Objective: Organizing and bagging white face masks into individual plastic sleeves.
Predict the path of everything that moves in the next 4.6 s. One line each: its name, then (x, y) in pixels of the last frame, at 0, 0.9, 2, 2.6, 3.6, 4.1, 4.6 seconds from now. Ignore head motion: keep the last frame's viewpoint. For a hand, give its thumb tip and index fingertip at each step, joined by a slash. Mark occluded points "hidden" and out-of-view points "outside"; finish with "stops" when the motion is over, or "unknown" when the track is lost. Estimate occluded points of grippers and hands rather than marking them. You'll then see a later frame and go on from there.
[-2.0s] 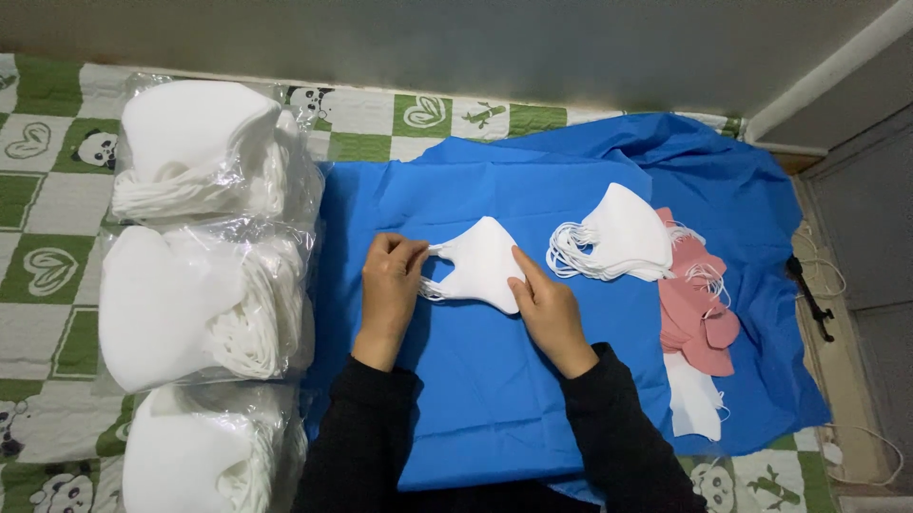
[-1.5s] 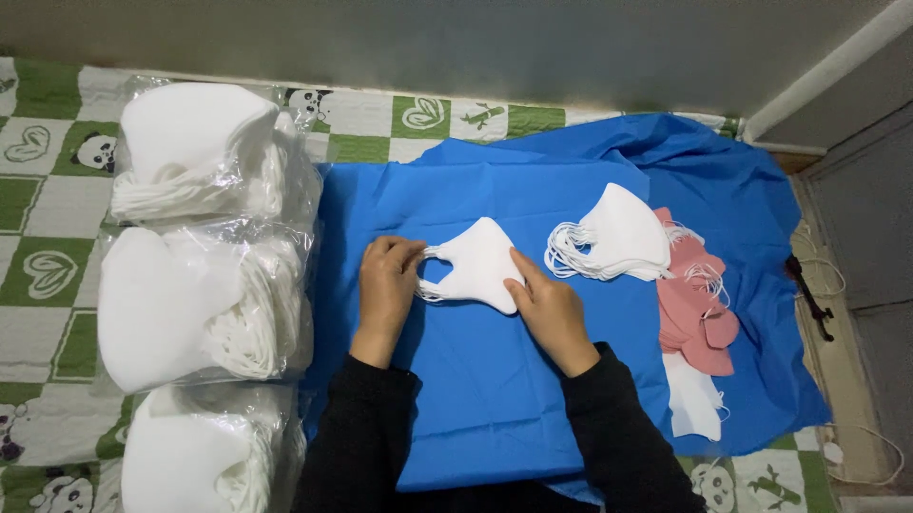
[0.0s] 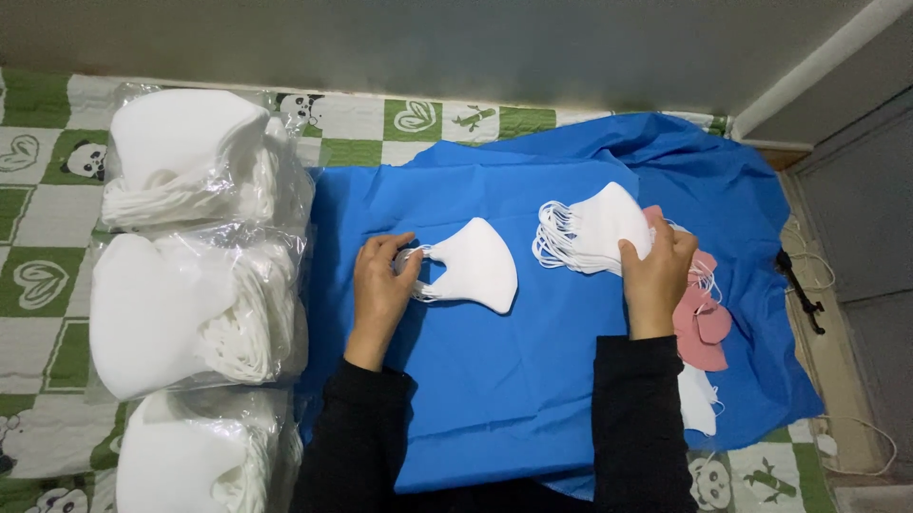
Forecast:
white face mask: (612, 222) (609, 223) (568, 248) (481, 259) stops
left hand: (421, 257)/(414, 238) (421, 259)/(414, 240) (464, 266)/(435, 213) (424, 259)/(424, 246) (418, 263)/(420, 249) (421, 257)/(415, 236) (422, 256)/(414, 236)
right hand: (626, 241)/(654, 221) (626, 241)/(655, 217) (612, 254)/(609, 248) (522, 259)/(519, 236) (519, 262)/(512, 242) (618, 239)/(651, 224) (620, 242)/(653, 221)

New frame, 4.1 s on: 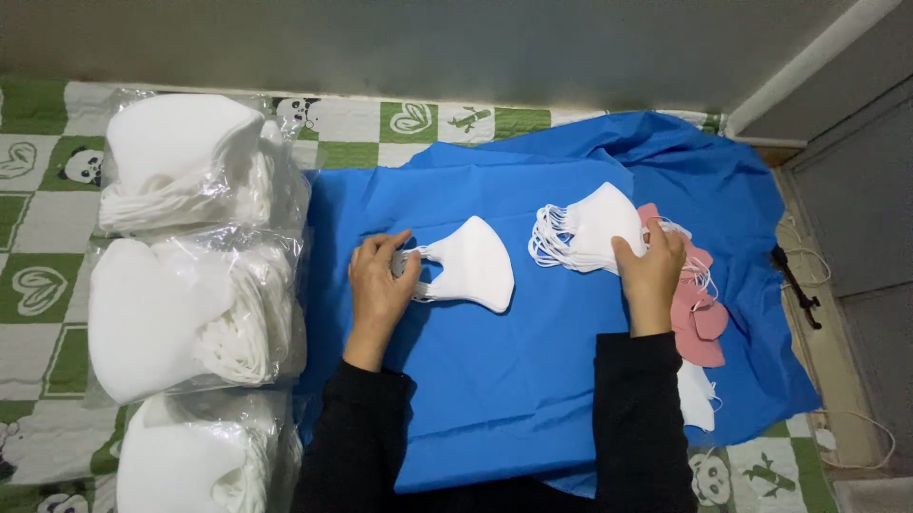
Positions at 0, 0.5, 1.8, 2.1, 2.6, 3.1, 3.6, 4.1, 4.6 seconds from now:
white face mask: (603, 225) (606, 225) (470, 258) stops
white face mask: hidden hidden (608, 233) (608, 233) (608, 233) (608, 233) (607, 229) (602, 232) (589, 236)
left hand: (418, 257)/(411, 236) (419, 257)/(410, 237) (417, 254)/(419, 237) (414, 261)/(417, 243) (418, 268)/(419, 242) (415, 268)/(420, 250) (425, 258)/(416, 241) (428, 259)/(414, 238) (444, 260)/(428, 228)
right hand: (614, 237)/(647, 222) (616, 240)/(648, 219) (504, 265)/(504, 237) (501, 269)/(501, 241) (497, 274)/(501, 244) (516, 260)/(527, 241) (616, 241)/(646, 225) (634, 234)/(643, 232) (631, 236)/(638, 226)

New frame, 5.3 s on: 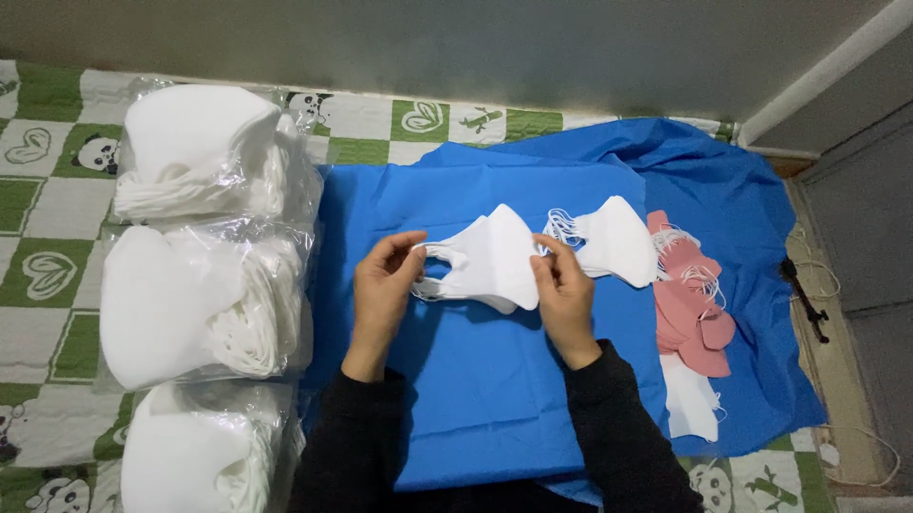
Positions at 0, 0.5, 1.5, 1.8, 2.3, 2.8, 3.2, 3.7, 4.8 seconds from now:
white face mask: (618, 239) (618, 239) (618, 239) (613, 235) (607, 238) (542, 281) (494, 262) (475, 262) (478, 261)
left hand: (426, 254)/(423, 235) (425, 258)/(426, 242) (422, 263)/(425, 240) (426, 262)/(423, 234) (430, 259)/(422, 232) (500, 300)/(466, 223) (435, 265)/(435, 249) (417, 261)/(424, 244) (428, 264)/(413, 229)
right hand: (536, 258)/(537, 238) (520, 258)/(511, 235) (591, 239)/(595, 221) (619, 244)/(654, 226) (636, 236)/(641, 231) (582, 263)/(587, 253) (528, 257)/(528, 233) (511, 255)/(507, 233) (621, 242)/(642, 222)

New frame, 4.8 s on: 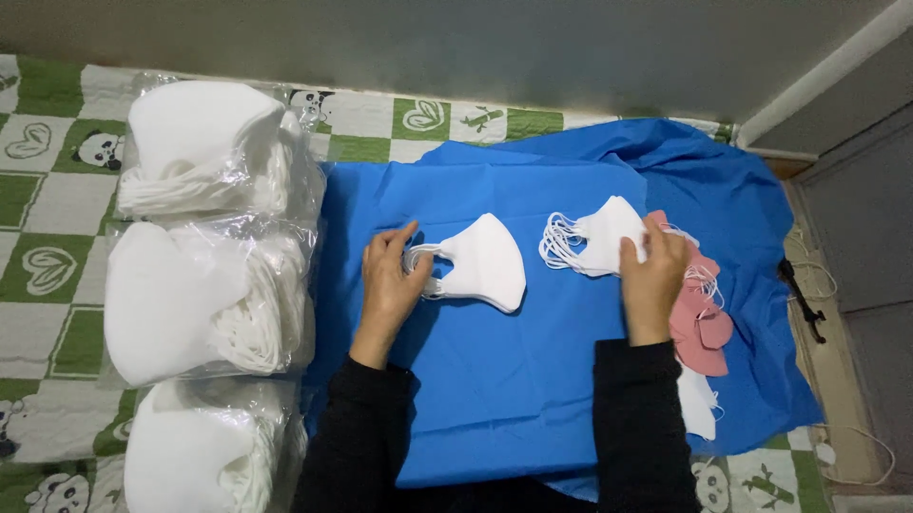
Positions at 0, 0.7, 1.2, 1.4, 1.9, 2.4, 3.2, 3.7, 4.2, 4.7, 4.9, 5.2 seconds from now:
white face mask: (611, 235) (616, 236) (577, 248) (531, 269) (484, 263) (475, 264) (475, 265) (487, 260) (487, 260) (487, 260) (487, 260) hidden
white face mask: hidden hidden (615, 239) (615, 239) (615, 239) (615, 239) (615, 239) (612, 239) (612, 240) (573, 262) (534, 286) (497, 263)
left hand: (431, 261)/(416, 226) (441, 249)/(417, 229) (476, 268)/(435, 210) (493, 292)/(467, 226) (422, 261)/(420, 242) (415, 264)/(415, 245) (418, 268)/(431, 240) (429, 263)/(427, 230) (430, 262)/(427, 230) (485, 278)/(441, 207) (500, 303)/(454, 215) (442, 262)/(434, 235)
right hand: (624, 241)/(645, 221) (636, 247)/(655, 227) (621, 257)/(627, 247) (577, 267)/(582, 256) (523, 263)/(525, 238) (513, 260)/(508, 237) (515, 259)/(508, 240) (623, 249)/(653, 228) (634, 247)/(649, 235) (610, 264)/(611, 260) (573, 272)/(575, 267) (533, 263)/(539, 239)

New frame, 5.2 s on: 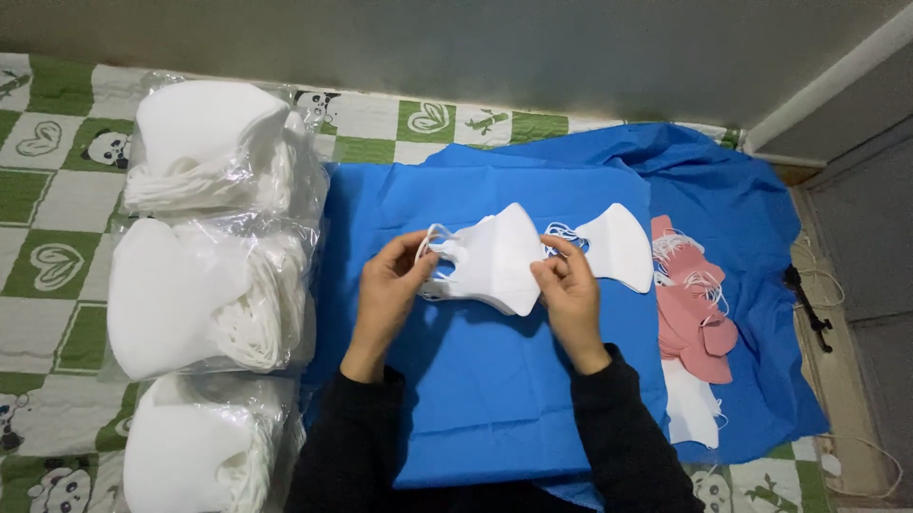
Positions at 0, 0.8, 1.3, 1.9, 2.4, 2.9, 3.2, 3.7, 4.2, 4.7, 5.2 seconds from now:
white face mask: (499, 258) (479, 268) (486, 258) (486, 258) (486, 258) (486, 258) hidden hidden hidden hidden hidden
white face mask: (618, 245) (618, 245) (618, 245) (610, 247) (610, 251) (511, 279) (495, 262) (480, 265) (481, 268) (483, 264) (490, 258)
left hand: (445, 260)/(437, 234) (418, 271)/(422, 235) (433, 271)/(432, 228) (453, 270)/(436, 237) (447, 261)/(428, 227) (484, 299)/(462, 222) (440, 256)/(433, 230) (427, 256)/(429, 238) (445, 262)/(450, 242) (450, 271)/(448, 238) (451, 269)/(449, 229)
right hand: (536, 263)/(543, 240) (516, 268)/(507, 247) (574, 248)/(574, 235) (615, 264)/(650, 241) (637, 254)/(646, 250) (554, 277)/(552, 260) (532, 265)/(538, 236) (520, 264)/(519, 240) (517, 263)/(519, 243) (480, 307)/(501, 242) (511, 289)/(545, 228)

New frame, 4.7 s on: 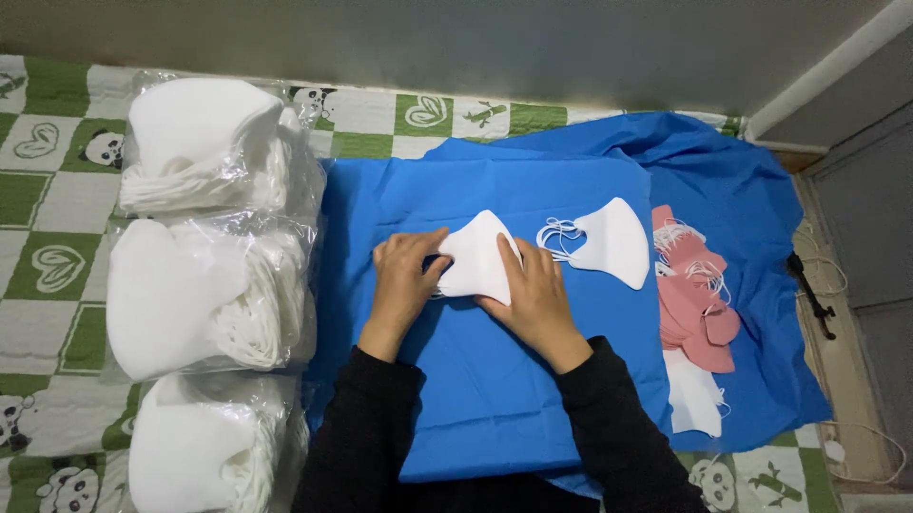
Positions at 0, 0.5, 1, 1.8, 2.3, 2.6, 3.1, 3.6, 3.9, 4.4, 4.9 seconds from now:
white face mask: (612, 242) (612, 242) (611, 237) (596, 238) (514, 261) (491, 255) stops
white face mask: hidden hidden hidden (607, 249) (607, 249) (607, 249) (607, 249) (607, 249) (607, 249) (606, 247) (521, 269)
left hand: (449, 265)/(447, 231) (451, 263)/(447, 222) (445, 251)/(433, 218) (457, 255)/(440, 212) (466, 271)/(463, 251) (433, 253)/(431, 240) (428, 257)/(423, 236) (421, 265)/(430, 241) (431, 264)/(424, 229) (452, 263)/(420, 216) (477, 279)/(454, 212)
right hand: (480, 300)/(500, 234) (510, 282)/(545, 220) (620, 250)/(647, 229) (636, 249)/(641, 239) (556, 252)/(558, 242) (532, 251)/(529, 232) (516, 254)/(507, 237) (516, 255)/(510, 238) (630, 241)/(658, 223) (630, 249)/(650, 240) (607, 261)/(611, 253)

